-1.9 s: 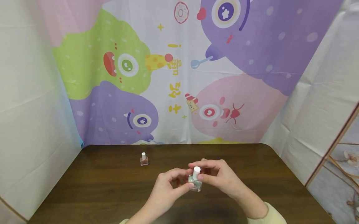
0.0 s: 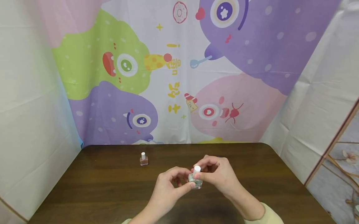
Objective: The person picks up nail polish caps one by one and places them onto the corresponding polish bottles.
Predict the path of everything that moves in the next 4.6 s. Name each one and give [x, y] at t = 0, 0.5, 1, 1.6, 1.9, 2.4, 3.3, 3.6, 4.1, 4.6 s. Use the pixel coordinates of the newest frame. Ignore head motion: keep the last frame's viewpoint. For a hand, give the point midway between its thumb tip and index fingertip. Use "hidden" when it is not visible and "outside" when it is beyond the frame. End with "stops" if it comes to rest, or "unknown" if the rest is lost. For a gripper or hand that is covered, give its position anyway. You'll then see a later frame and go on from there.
square grey-green nail polish bottle: [196, 182] [196, 182] [194, 181] [194, 183] [194, 183] [194, 182] [189, 174] [183, 168] [169, 160] [154, 156]
short white nail polish cap: [197, 171] [197, 171] [195, 170] [195, 172] [194, 172] [194, 171] [189, 165] [183, 159] [169, 153] [151, 149]
left hand: [192, 176] [192, 176] [190, 175] [191, 176] [190, 176] [190, 175] [185, 169] [179, 164] [166, 157] [150, 153]
right hand: [192, 168] [192, 167] [191, 167] [191, 169] [190, 169] [190, 167] [197, 155] [204, 149] [215, 142] [220, 141]

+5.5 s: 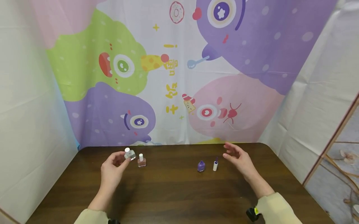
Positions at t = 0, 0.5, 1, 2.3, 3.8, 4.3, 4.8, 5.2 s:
square grey-green nail polish bottle: [131, 156] [127, 159] [128, 164] [129, 168] stops
short white nail polish cap: [127, 151] [124, 153] [127, 157] [127, 163] stops
left hand: [129, 154] [126, 157] [126, 160] [127, 165] [178, 153] [188, 154] [196, 159] [200, 161]
right hand: [220, 147] [219, 153] [215, 159] [212, 163] stops

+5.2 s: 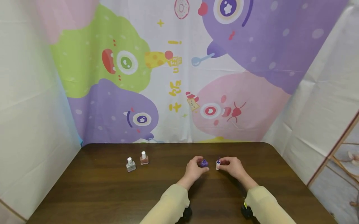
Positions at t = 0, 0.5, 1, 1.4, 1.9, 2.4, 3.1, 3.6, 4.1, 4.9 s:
round purple nail polish bottle: [204, 164] [204, 164] [204, 165] [203, 166] [201, 167] [198, 167] [187, 167] [181, 165] [177, 167] [186, 174]
long white cap with purple brush: [218, 165] [218, 165] [218, 165] [220, 164] [224, 160] [224, 154] [223, 151] [220, 153] [216, 158] [212, 163]
left hand: [203, 160] [202, 162] [202, 164] [201, 164] [199, 165] [196, 164] [186, 164] [181, 163] [177, 165] [184, 172]
right hand: [215, 162] [215, 162] [215, 162] [217, 160] [219, 156] [220, 150] [218, 148] [217, 149] [214, 153] [207, 160]

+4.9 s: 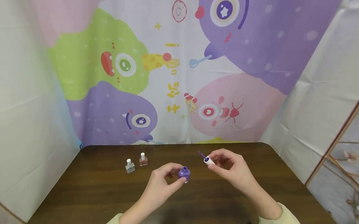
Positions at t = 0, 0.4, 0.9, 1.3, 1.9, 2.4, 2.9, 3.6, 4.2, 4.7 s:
round purple nail polish bottle: [185, 174] [186, 175] [186, 176] [186, 177] [185, 178] [187, 180] [189, 180] [192, 181] stops
long white cap with purple brush: [210, 163] [210, 166] [209, 166] [209, 165] [208, 167] [207, 169] [203, 169] [199, 169] stops
left hand: [183, 172] [185, 172] [185, 174] [185, 174] [186, 174] [188, 176] [190, 177] [191, 177] stops
right hand: [206, 160] [203, 162] [201, 164] [200, 165] [199, 166] [198, 168] [195, 169] stops

